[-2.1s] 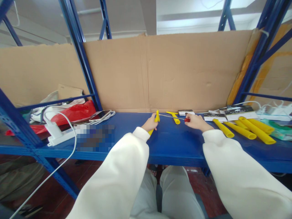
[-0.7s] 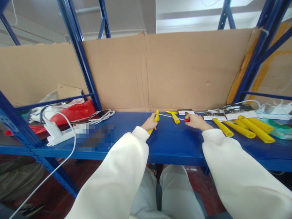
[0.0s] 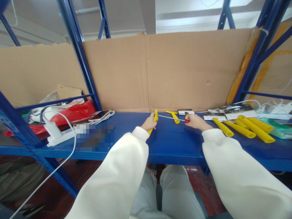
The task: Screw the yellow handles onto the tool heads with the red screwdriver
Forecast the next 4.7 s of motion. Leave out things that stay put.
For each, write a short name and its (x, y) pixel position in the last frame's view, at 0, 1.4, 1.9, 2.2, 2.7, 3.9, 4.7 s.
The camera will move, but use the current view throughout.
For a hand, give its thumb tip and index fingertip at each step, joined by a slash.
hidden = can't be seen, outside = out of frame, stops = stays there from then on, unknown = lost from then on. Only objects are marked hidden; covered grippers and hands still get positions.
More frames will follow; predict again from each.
red-handled screwdriver: (183, 120) (181, 123) (179, 125) (178, 126) (177, 127) (181, 129) (181, 129)
yellow T-shaped scraper: (154, 122) (152, 120) (152, 120) (152, 120) (152, 120) (160, 121) (176, 123)
left hand: (156, 122)/(157, 114) (156, 121)/(154, 112) (154, 121)/(153, 111) (154, 120)/(154, 111) (154, 121)/(154, 111) (164, 119)/(163, 110) (181, 119)/(177, 111)
right hand: (187, 123)/(187, 123) (185, 126)/(187, 125) (183, 127)/(183, 126) (182, 129)/(182, 127) (178, 129)/(179, 127) (179, 120)/(179, 120) (177, 119)/(179, 120)

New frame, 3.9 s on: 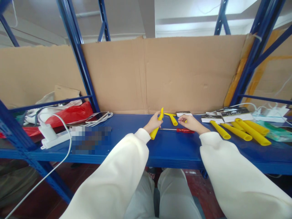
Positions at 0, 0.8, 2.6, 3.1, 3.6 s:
yellow T-shaped scraper: (158, 123) (174, 125) (177, 123) stops
left hand: (162, 121)/(162, 112) (179, 121)/(175, 113) (182, 116)/(181, 113) (183, 117)/(185, 114) (182, 116)/(183, 113)
right hand: (178, 122)/(178, 122) (175, 121)/(177, 122) (193, 109)/(183, 107) (192, 109)/(180, 107) (194, 111)/(183, 109)

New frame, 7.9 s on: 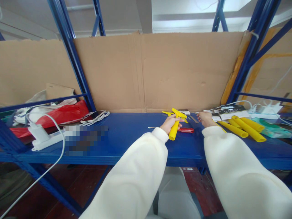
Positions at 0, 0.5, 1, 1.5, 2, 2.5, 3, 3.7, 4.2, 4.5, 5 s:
left hand: (181, 118)/(181, 116) (180, 118)/(181, 116) (180, 119)/(181, 115) (180, 119)/(181, 115) (180, 119)/(181, 115) (181, 119)/(181, 116) (177, 117)/(177, 114) (173, 116)/(172, 113) stops
right hand: (195, 112)/(194, 113) (193, 117)/(196, 116) (191, 116)/(197, 118) (190, 116)/(196, 120) (190, 117)/(197, 120) (183, 114)/(183, 117) (185, 114)/(186, 113) (185, 122)/(185, 121) stops

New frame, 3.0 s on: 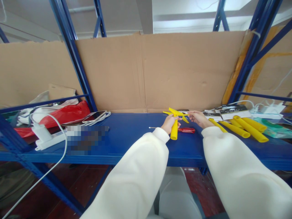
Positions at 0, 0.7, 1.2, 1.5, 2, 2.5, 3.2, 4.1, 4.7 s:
left hand: (178, 117)/(178, 114) (174, 116)/(173, 113) (174, 116)/(173, 113) (174, 116)/(174, 114) (175, 116)/(174, 113) (174, 116)/(174, 114) (175, 116)/(174, 114) (182, 120)/(181, 115) (184, 121)/(181, 115)
right hand: (185, 114)/(187, 113) (186, 122)/(186, 121) (186, 122)/(187, 123) (186, 122)/(186, 123) (184, 122)/(185, 122) (185, 119)/(186, 119) (184, 120)/(186, 121) (181, 111)/(180, 115) (178, 114)/(178, 113)

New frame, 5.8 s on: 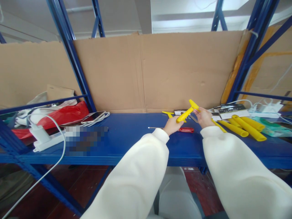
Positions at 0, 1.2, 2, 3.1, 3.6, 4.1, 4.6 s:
yellow T-shaped scraper: (187, 113) (171, 117) stops
yellow T-shaped scraper: (217, 125) (217, 125) (216, 124) (179, 115) (175, 109) (171, 110) (160, 114)
black and white card sleeve: (214, 116) (214, 116) (207, 115) (178, 107) (181, 107) (174, 111) (171, 112)
left hand: (183, 121)/(184, 119) (166, 124)/(169, 119) (167, 122)/(171, 119) (179, 113)/(181, 113) (182, 114)/(185, 111) (170, 105)/(171, 104) (160, 106)/(161, 107)

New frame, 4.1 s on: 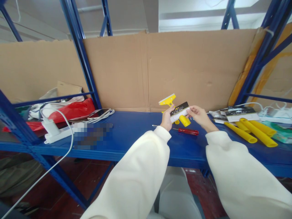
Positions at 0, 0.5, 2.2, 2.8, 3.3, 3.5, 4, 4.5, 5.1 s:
red-handled screwdriver: (179, 130) (179, 130) (179, 130) (179, 130) (179, 130) (179, 130) (179, 130) (180, 129) (182, 118)
yellow T-shaped scraper: (176, 110) (164, 113) hidden (155, 121) (156, 122) (156, 122) (155, 121) (151, 121) (151, 122)
black and white card sleeve: (179, 111) (176, 111) (187, 106) (189, 110) stops
left hand: (175, 105)/(176, 104) (165, 106)/(165, 107) unknown
right hand: (183, 109)/(186, 110) (181, 111)/(184, 112) (193, 104)/(197, 106) (194, 108)/(199, 107) (188, 112)/(189, 111) (188, 113)/(189, 112) (184, 112)/(186, 113) (179, 131)/(182, 130) (183, 121)/(184, 120)

